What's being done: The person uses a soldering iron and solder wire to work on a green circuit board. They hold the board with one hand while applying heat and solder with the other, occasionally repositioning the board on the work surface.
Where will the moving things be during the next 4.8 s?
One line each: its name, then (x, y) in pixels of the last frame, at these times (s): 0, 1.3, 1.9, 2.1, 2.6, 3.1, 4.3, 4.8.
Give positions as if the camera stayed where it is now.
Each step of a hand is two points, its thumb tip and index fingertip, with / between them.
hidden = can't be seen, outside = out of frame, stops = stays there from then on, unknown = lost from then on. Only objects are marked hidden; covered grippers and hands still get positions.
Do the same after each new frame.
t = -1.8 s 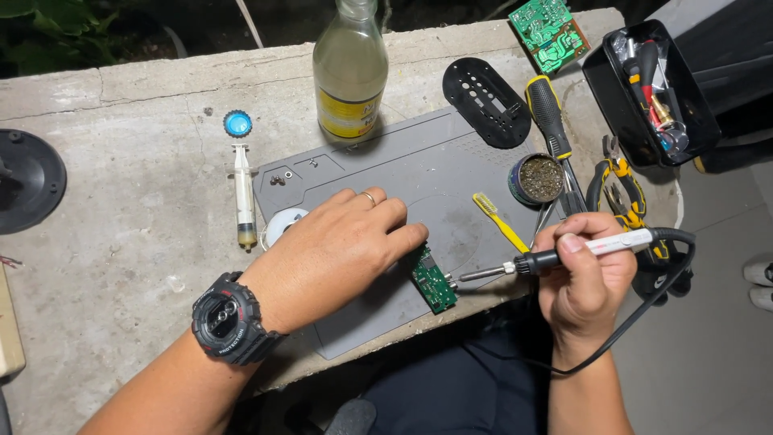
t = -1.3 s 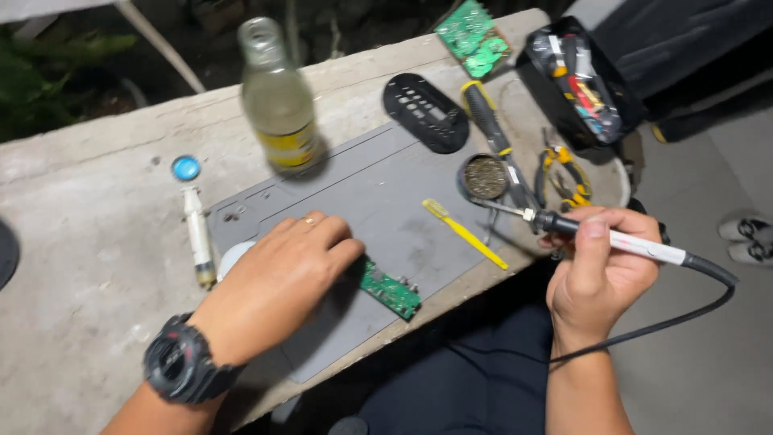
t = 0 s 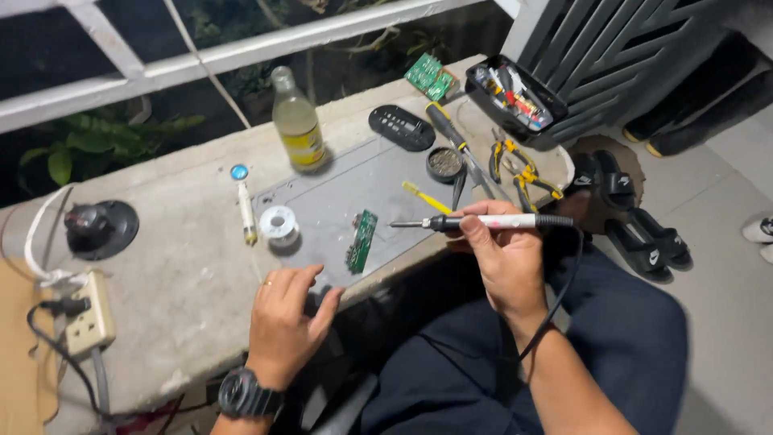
narrow green circuit board: (361, 242) (361, 242) (361, 242) (361, 242) (361, 242) (361, 242) (357, 255) (360, 258)
white and black soldering iron: (473, 222) (447, 216) (473, 217) (470, 225) (450, 239) (446, 220) (458, 227) (444, 236)
left hand: (337, 289)/(321, 269) (322, 279)/(315, 286) (323, 275)/(313, 280) (321, 277)/(313, 280) (318, 276)/(307, 291) (335, 259)/(337, 228) (370, 294)/(345, 224) (377, 304)/(345, 228)
right hand: (465, 217)/(464, 215) (423, 217)/(432, 207) (478, 204)/(473, 208) (479, 211)/(470, 216) (460, 223)/(447, 226) (440, 211)/(443, 212) (460, 213)/(456, 222) (442, 221)/(439, 231)

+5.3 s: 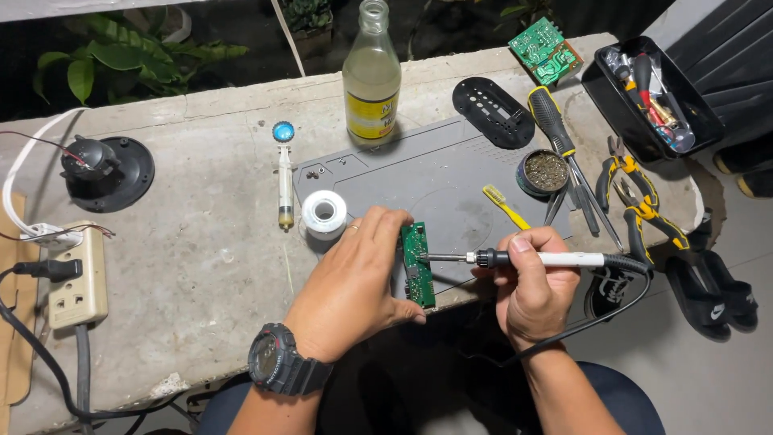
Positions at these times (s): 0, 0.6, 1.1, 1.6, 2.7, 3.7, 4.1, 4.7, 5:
left hand: (423, 326)/(409, 225) (423, 328)/(411, 226) (426, 327)/(409, 226) (426, 325)/(411, 226) (435, 321)/(402, 228) (442, 315)/(400, 236) stops
right hand: (518, 241)/(513, 254) (535, 243)/(528, 254) (522, 246)/(517, 257) (524, 244)/(517, 256) (527, 247)/(521, 260) (519, 246)/(514, 261) (519, 246)/(515, 258) (519, 246)/(514, 259) (530, 247)/(523, 258)

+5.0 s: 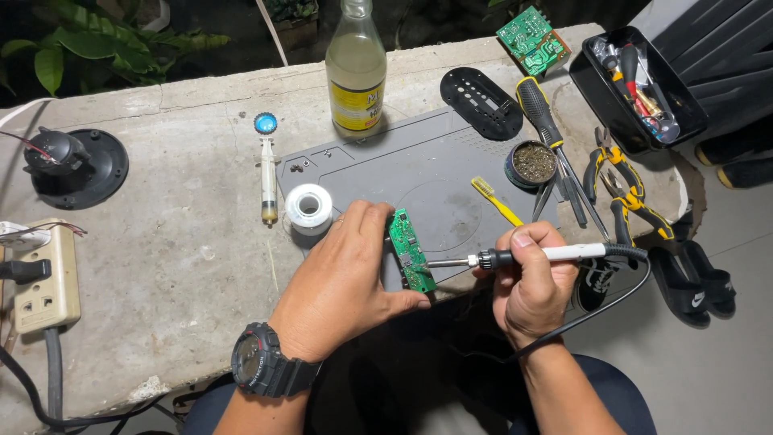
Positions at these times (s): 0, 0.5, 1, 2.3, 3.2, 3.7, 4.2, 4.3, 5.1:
white and black soldering iron: (517, 257) (513, 258) (512, 257) (531, 257) (661, 282) (571, 248) (608, 220) (629, 198) (598, 190)
left hand: (426, 310)/(392, 220) (424, 312)/(393, 218) (428, 313)/(396, 219) (412, 307)/(401, 211) (410, 303)/(392, 208) (413, 310)/(401, 207) (418, 315)/(399, 215) (415, 313)/(400, 217) (422, 309)/(414, 204)
right hand: (519, 240)/(513, 251) (515, 240)/(508, 253) (513, 238)/(507, 251) (534, 240)/(525, 253) (651, 279)/(691, 265) (536, 224)/(552, 211) (578, 206)/(598, 193) (612, 190)/(621, 178) (579, 184)/(591, 173)

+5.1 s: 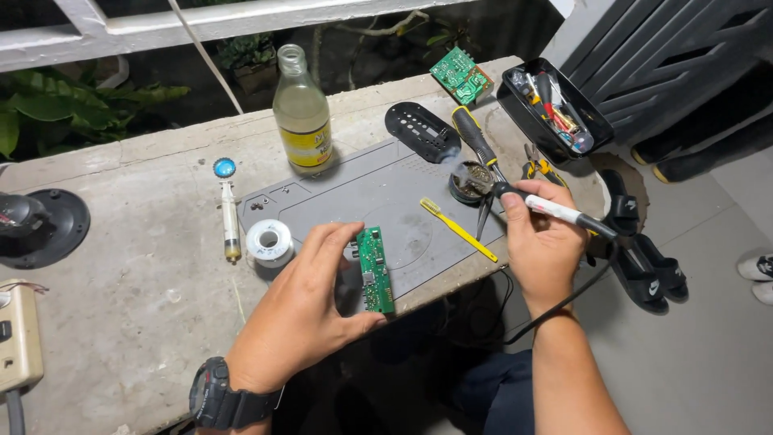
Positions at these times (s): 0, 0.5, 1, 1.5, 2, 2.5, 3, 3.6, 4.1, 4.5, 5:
narrow green circuit board: (374, 271) (361, 281) (359, 280) (360, 280) (360, 282) (347, 282) (347, 280) (346, 281) (352, 279) stops
white and black soldering iron: (527, 199) (498, 232) (467, 242) (458, 242) (457, 242) (468, 240) (468, 239) (463, 239) (468, 243) (467, 243) (437, 261)
left hand: (382, 324)/(365, 228) (367, 334)/(351, 241) (355, 328)/(353, 241) (357, 329)/(355, 240) (361, 332)/(355, 240) (327, 327)/(348, 226) (351, 311)/(327, 274) (320, 316)/(322, 298) (325, 310)/(325, 298) (318, 304)/(326, 287) (322, 296)/(331, 275)
right hand: (510, 196)/(518, 186) (505, 220)/(498, 222) (471, 228)/(466, 232) (462, 227)/(455, 233) (462, 228)/(457, 232) (474, 225)/(469, 231) (472, 225)/(468, 231) (467, 225)/(463, 232) (472, 227)/(467, 233) (471, 229)/(466, 234) (437, 241)/(438, 251)

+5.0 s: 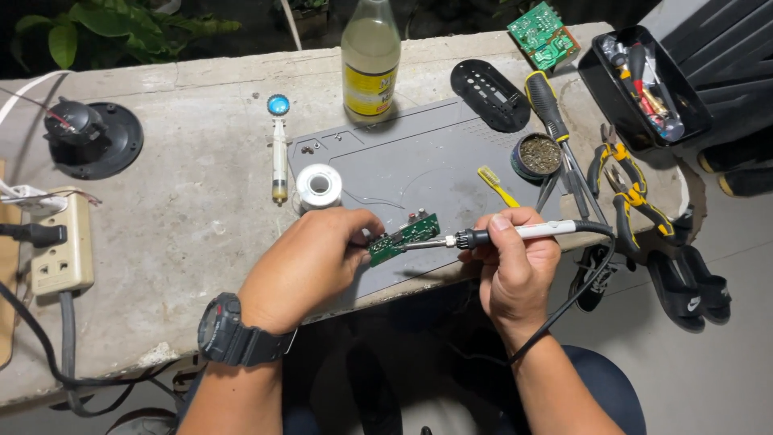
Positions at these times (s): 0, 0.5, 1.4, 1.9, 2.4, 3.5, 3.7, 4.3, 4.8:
white and black soldering iron: (492, 236) (480, 233) (474, 233) stops
left hand: (367, 254)/(377, 233) (357, 247)/(362, 238) stops
right hand: (496, 215)/(493, 226) (485, 211)/(484, 225) (476, 213)/(477, 228) stops

